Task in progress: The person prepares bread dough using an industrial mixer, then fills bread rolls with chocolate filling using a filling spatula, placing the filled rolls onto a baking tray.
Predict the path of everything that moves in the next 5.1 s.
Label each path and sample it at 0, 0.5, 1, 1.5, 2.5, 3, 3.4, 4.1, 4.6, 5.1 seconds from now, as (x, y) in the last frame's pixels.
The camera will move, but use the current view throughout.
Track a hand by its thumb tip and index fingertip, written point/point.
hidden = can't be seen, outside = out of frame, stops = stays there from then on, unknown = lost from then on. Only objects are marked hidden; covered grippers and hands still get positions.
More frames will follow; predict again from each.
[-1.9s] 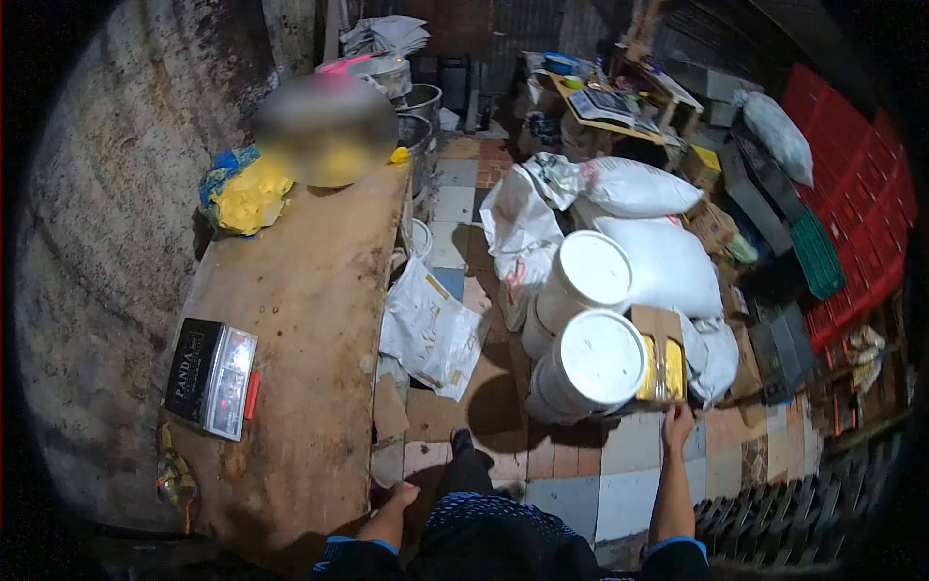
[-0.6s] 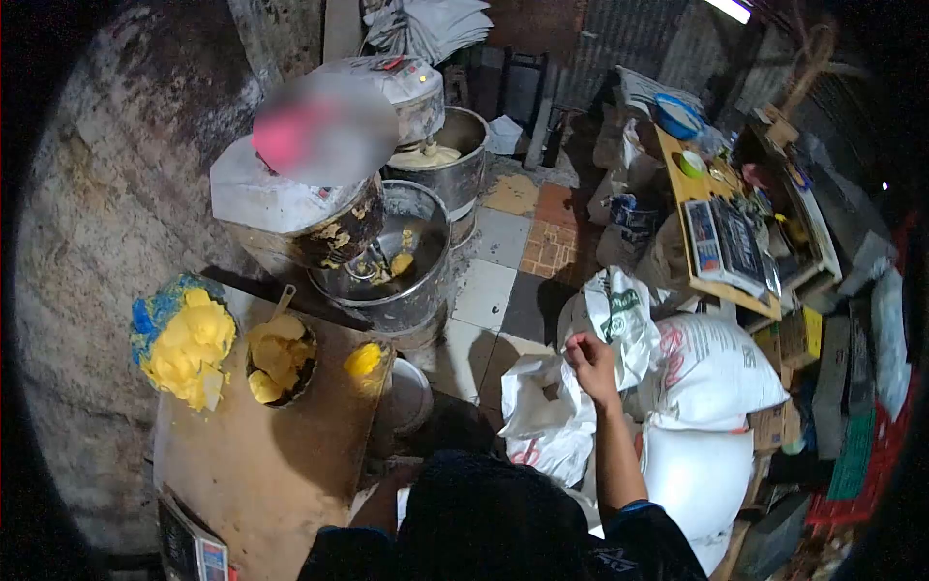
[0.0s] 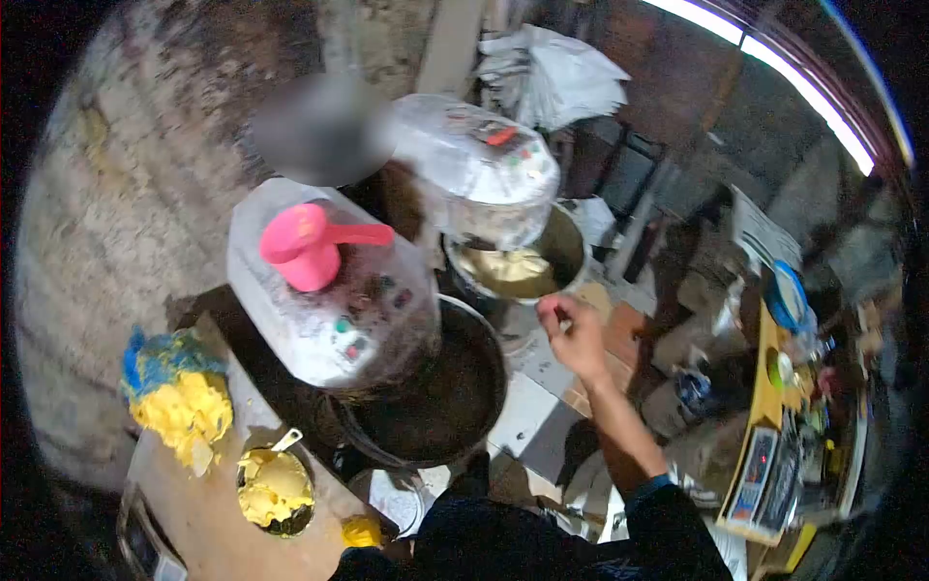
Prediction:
pink plastic scoop: (303, 245) (301, 246) (381, 219) (541, 267) (559, 243) stops
left hand: (386, 498)/(395, 498) (465, 496)/(471, 488) (538, 456)/(543, 452) (556, 442)/(554, 442) (558, 390)/(553, 398) (566, 377)/(562, 382) (567, 375)/(565, 378) (566, 376)/(563, 382) (569, 371)/(566, 377) (572, 364)/(569, 370)
right hand: (542, 316)/(541, 317) (320, 226)/(332, 240) (414, 194)/(430, 214) (568, 253)/(565, 264) (581, 240)/(576, 244) (578, 243)/(579, 249) (579, 242)/(580, 249) (578, 239)/(580, 247) (579, 244)/(579, 248) (577, 244)/(575, 253)

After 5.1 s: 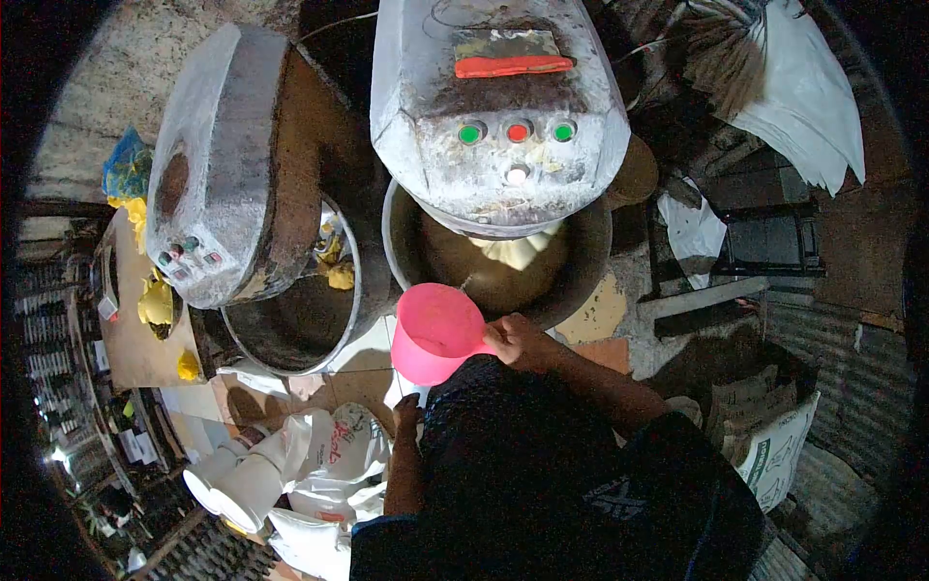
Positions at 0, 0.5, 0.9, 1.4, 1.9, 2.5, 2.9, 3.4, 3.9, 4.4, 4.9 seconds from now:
pink plastic scoop: (438, 333) (439, 333) (437, 332) (433, 335) (421, 342) (203, 359) (94, 310) (133, 203) (73, 375) hidden hidden
left hand: (416, 394)/(416, 392) (420, 394)/(421, 395) (422, 393)/(421, 395) (419, 393)/(421, 395) (421, 410)/(419, 407) (424, 441)/(423, 439) (370, 465)/(369, 461) (325, 460)/(329, 457) (248, 454)/(250, 452) (214, 474)/(213, 472) (164, 472)/(164, 471)
right hand: (485, 335)/(479, 336) (485, 333)/(490, 340) (483, 336)/(484, 338) (481, 336)/(484, 342) (469, 344)/(474, 344) (281, 324)/(307, 320) (123, 226)/(141, 234) (138, 153)/(156, 149) (99, 373)/(107, 362) (170, 419)/(173, 417) (150, 427)/(152, 425)

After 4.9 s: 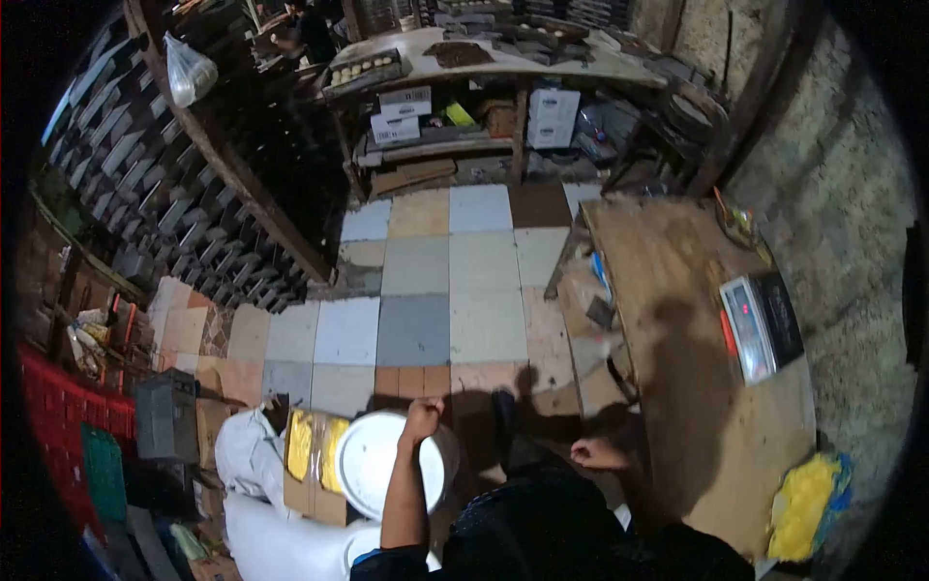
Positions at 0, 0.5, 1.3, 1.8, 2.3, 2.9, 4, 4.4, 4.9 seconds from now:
pale dough ball: hidden (345, 77) (345, 77) (345, 77) (425, 24) (451, 10) (441, 42) (448, 40) (461, 46)
small metal filling spatula: hidden hidden (499, 63) (499, 63) (499, 63) (499, 63) (486, 60) stops
left hand: (431, 411)/(436, 414) (421, 332)/(425, 336) (417, 135)/(416, 133) (349, 81)/(345, 87) (422, 30)/(418, 27) (453, 9)/(442, 9) (435, 37)/(435, 46) (442, 39)/(445, 43) (453, 46)/(457, 48)
right hand: (572, 459)/(571, 452) (498, 185)/(497, 185) (521, 191)/(522, 202) (460, 52)/(462, 58) (440, 30)/(439, 35) (449, 14)/(447, 14) (489, 60)/(483, 59) (475, 53)/(473, 54) (485, 51)/(481, 50)

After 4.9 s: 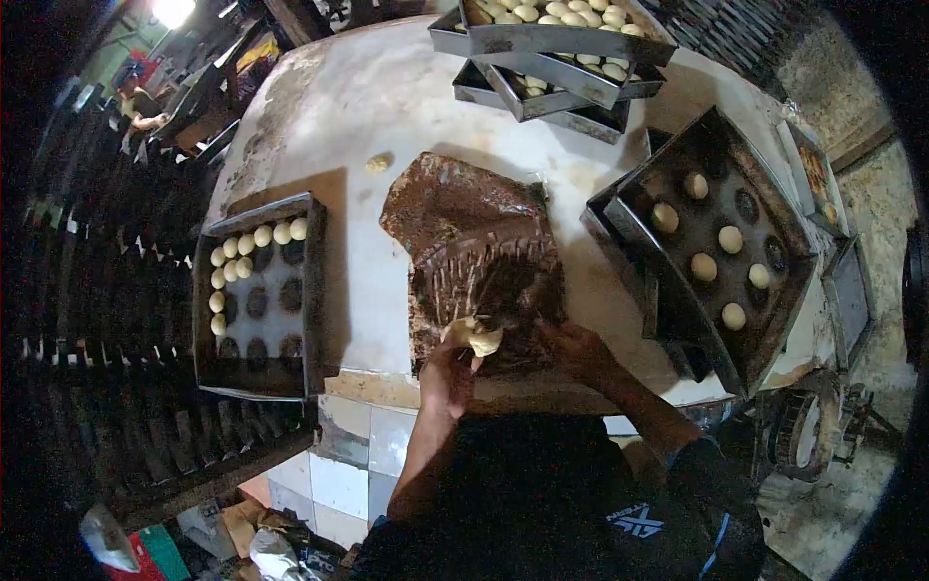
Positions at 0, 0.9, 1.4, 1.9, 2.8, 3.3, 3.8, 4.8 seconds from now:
pale dough ball: (475, 336) (317, 568) outside (638, 538) (747, 204) stops
pale dough ball: (219, 324) (219, 324) (219, 324) (219, 324) (219, 324) (219, 324) (272, 323) (419, 490)
small metal filling spatula: (534, 328) (577, 344) stops
left hand: (446, 336)/(462, 326) (337, 573)/(324, 548) outside (691, 521)/(667, 492) (599, 365)/(586, 345) (228, 323)/(227, 328) (286, 332)/(254, 313) (398, 483)/(428, 476)
right hand: (548, 346)/(539, 328) (332, 569)/(326, 539) outside (630, 510)/(637, 503) (741, 211)/(745, 193) (752, 249)/(755, 225) (492, 339)/(480, 310) (413, 467)/(407, 452)

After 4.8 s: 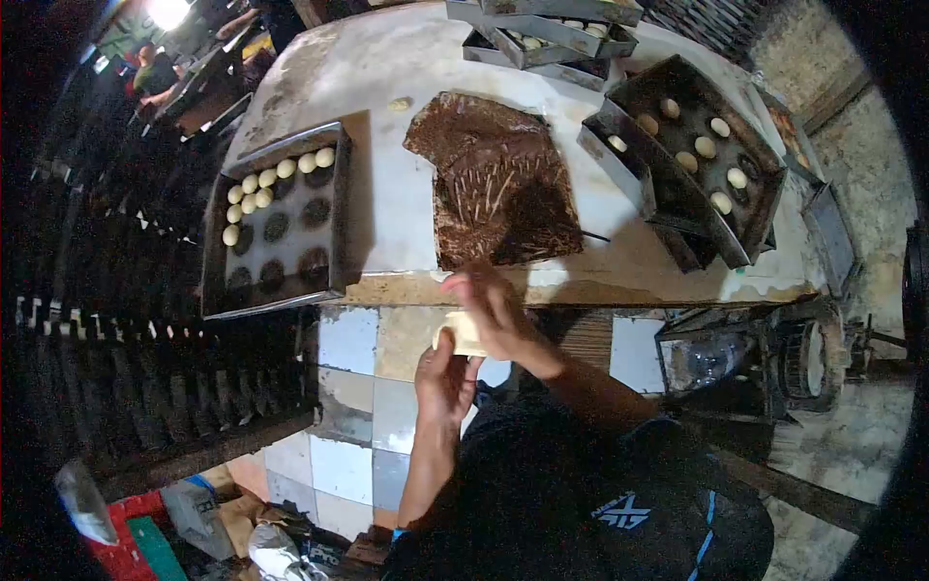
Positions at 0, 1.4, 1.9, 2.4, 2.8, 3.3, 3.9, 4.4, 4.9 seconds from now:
pale dough ball: (463, 334) (506, 187) (439, 246) (355, 471) (452, 439) (757, 228) (771, 185) (747, 160) (750, 162)
small metal filling spatula: (591, 235) (543, 206) (586, 239) stops
left hand: (437, 339)/(469, 330) (479, 186)/(490, 190) (478, 271)/(431, 235) (385, 483)/(368, 456) (434, 476)/(451, 417) (786, 263)/(767, 201) (763, 240)/(754, 208) (577, 209)/(564, 185) (265, 188)/(256, 199)
right hand: (462, 285)/(449, 290) (550, 222)/(542, 209) (444, 275)/(449, 242) (377, 471)/(366, 435) (473, 439)/(475, 403) (756, 253)/(759, 232) (773, 181)/(764, 181) (738, 169)/(741, 146) (740, 174)/(744, 168)

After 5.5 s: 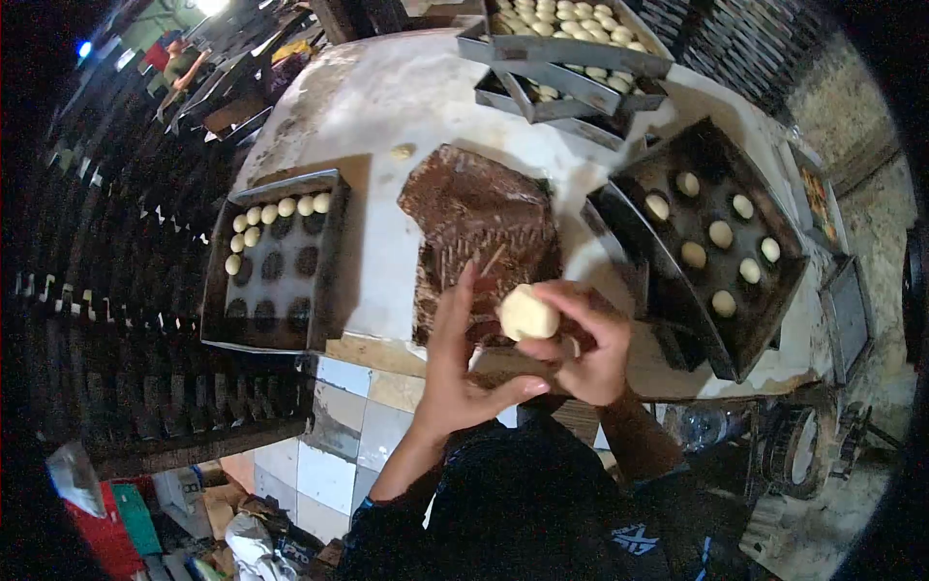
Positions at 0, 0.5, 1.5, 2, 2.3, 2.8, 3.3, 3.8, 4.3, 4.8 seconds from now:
pale dough ball: (528, 314) (477, 428) (382, 328) (461, 278) (480, 289) (359, 367) (294, 523) (446, 500) (684, 317) (731, 176)
small metal filling spatula: (567, 330) (567, 330) (550, 276) (532, 283) (536, 302) (573, 330) (573, 330) (573, 330) hidden hidden
left hand: (545, 373)/(475, 263) (505, 456)/(496, 410) (365, 327)/(380, 308) (441, 280)/(450, 281) (458, 286)/(471, 284) (393, 408)/(347, 364) (326, 524)/(297, 513) (454, 533)/(453, 480) (714, 306)/(706, 307) (684, 295)/(668, 258)
right hand: (527, 344)/(537, 294) (482, 409)/(481, 389) (560, 314)/(558, 300) (551, 296)/(545, 292) (555, 327)/(544, 304) (366, 393)/(366, 370) (310, 542)/(292, 523) (477, 514)/(473, 504) (740, 328)/(735, 312) (737, 164)/(727, 163)

